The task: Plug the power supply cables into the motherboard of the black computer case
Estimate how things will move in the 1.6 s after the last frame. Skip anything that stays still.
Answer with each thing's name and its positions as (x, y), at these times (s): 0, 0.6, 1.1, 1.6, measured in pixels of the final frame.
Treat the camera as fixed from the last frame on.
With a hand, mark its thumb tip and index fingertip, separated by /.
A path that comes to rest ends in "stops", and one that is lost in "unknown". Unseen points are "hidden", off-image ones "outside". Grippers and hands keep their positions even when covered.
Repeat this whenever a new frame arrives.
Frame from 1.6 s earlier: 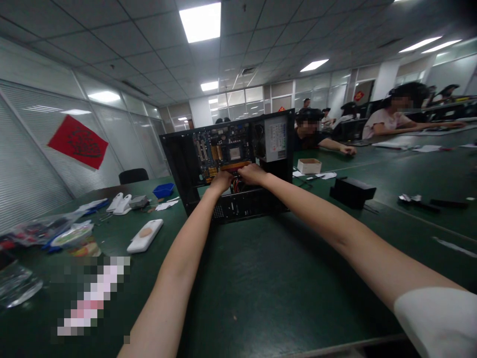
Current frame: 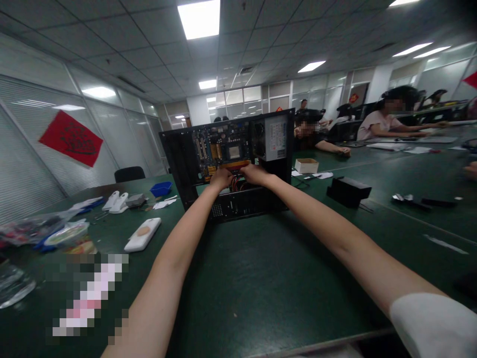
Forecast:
left hand: (233, 177)/(233, 178) (233, 177)/(234, 181) (230, 193)/(224, 199) (208, 178)/(208, 184)
right hand: (244, 176)/(242, 175) (244, 173)/(244, 177) (271, 184)/(279, 185) (254, 194)/(264, 194)

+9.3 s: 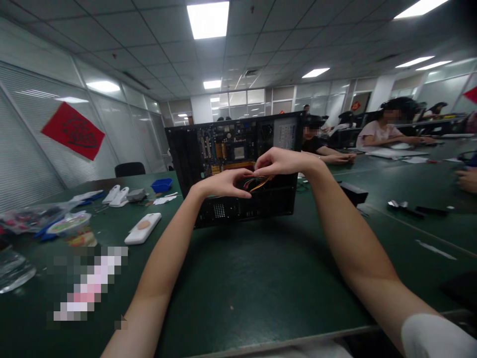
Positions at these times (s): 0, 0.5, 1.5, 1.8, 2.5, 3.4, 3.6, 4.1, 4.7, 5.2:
multicolored power cable bundle: (256, 181) (254, 174) (249, 163) (247, 162) (243, 167) (245, 169) (245, 170) (244, 178) (245, 172) (244, 163)
left hand: (250, 197)/(256, 177) (248, 190)/(261, 166) (256, 177)/(259, 156) (250, 172)/(256, 155) (242, 178)/(249, 158) (244, 180)/(247, 159) (243, 179)/(246, 159) (238, 183)/(245, 166) (239, 171)/(242, 149) (234, 156)/(238, 150)
right hand: (253, 175)/(256, 178) (252, 168)/(265, 173) (249, 161)/(262, 166) (246, 159)/(258, 166) (237, 165)/(246, 174) (236, 164)/(246, 174) (235, 165)/(245, 175) (232, 179)/(239, 182) (233, 168)/(236, 168) (243, 146)/(235, 150)

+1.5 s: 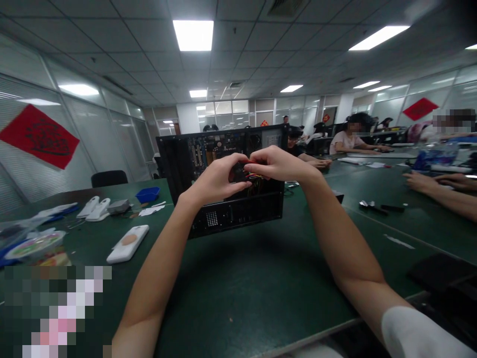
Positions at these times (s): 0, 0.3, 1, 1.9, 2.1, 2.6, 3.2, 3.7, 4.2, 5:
multicolored power cable bundle: (248, 173) (245, 172) (240, 176) (243, 178) (242, 179) (240, 186) (242, 181) (238, 171) (232, 186) (232, 189)
left hand: (250, 185)/(251, 165) (244, 180)/(249, 164) (236, 186)/(242, 167) (238, 187)/(240, 167) (237, 187)/(238, 168) (232, 190)/(237, 174) (232, 179)/(235, 158) (227, 164)/(230, 159) (224, 182)/(227, 181) (226, 187)/(228, 186)
right hand: (243, 170)/(254, 174) (240, 167)/(251, 174) (231, 173)/(239, 182) (230, 172)/(239, 182) (229, 174)/(238, 183) (226, 187)/(233, 190) (227, 176)/(230, 177) (235, 155)/(227, 159) (239, 179)/(236, 179) (238, 187)/(236, 186)

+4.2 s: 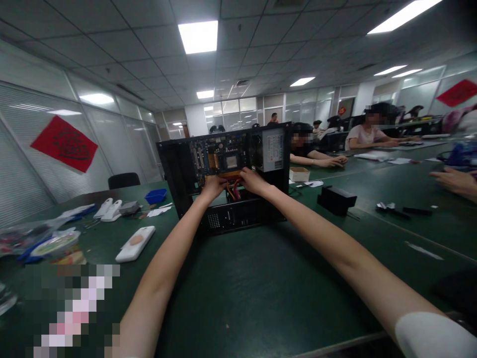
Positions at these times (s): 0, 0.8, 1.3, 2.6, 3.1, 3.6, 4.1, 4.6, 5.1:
multicolored power cable bundle: (233, 188) (234, 191) (238, 189) (232, 201) stops
left hand: (227, 184)/(230, 183) (230, 189)/(232, 188) (248, 202)/(235, 201) (224, 194)/(226, 193) (227, 194)/(227, 196) (231, 193)/(226, 196) (231, 193)/(227, 200) (229, 193)/(226, 201) (220, 204)/(215, 212)
right hand: (242, 181)/(239, 180) (241, 189)/(240, 187) (242, 190)/(242, 188) (239, 194)/(236, 193) (236, 193)/(233, 190) (238, 194)/(236, 190) (243, 190)/(241, 194) (241, 190)/(239, 192) (264, 208)/(273, 208)

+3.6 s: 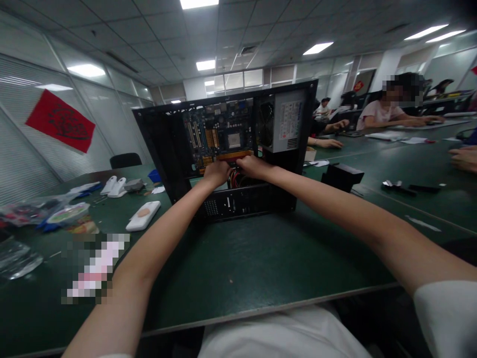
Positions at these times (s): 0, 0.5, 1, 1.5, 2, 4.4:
black computer case: (230, 154) (230, 154) (230, 154) (228, 156) (230, 161) (196, 170)
left hand: (233, 170)/(228, 174) (233, 171)/(228, 178) (231, 171)/(227, 179) (222, 180)/(217, 189) (194, 157)/(206, 168) unknown
right hand: (240, 172)/(238, 168) (245, 168)/(243, 172) (243, 168)/(241, 170) (266, 184)/(275, 185) (231, 196)/(231, 188) (159, 220)/(169, 223)

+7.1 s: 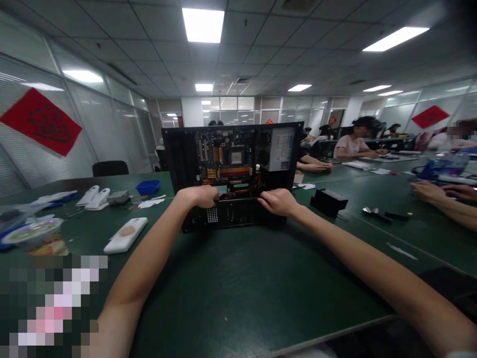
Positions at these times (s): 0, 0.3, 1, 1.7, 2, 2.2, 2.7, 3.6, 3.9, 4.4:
multicolored power cable bundle: (233, 194) (231, 198) (233, 187) (233, 177) (241, 178) (241, 178) (240, 173) (234, 175) (234, 180) (241, 186)
left hand: (213, 204)/(215, 207) (215, 208)/(215, 211) (218, 185)/(230, 183) (219, 195)/(226, 167) (229, 196)/(240, 172) (232, 194)/(244, 164) (237, 186)/(244, 159) (226, 181)/(234, 164) (228, 182)/(237, 161) (235, 181)/(241, 168)
right hand: (258, 199)/(264, 200) (260, 201)/(265, 203) (229, 198)/(228, 191) (229, 173)/(229, 172) (238, 168)/(238, 166) (237, 169)/(237, 166) (236, 164)/(237, 163) (232, 165)/(227, 168) (236, 170)/(223, 165) (236, 175)/(229, 175)

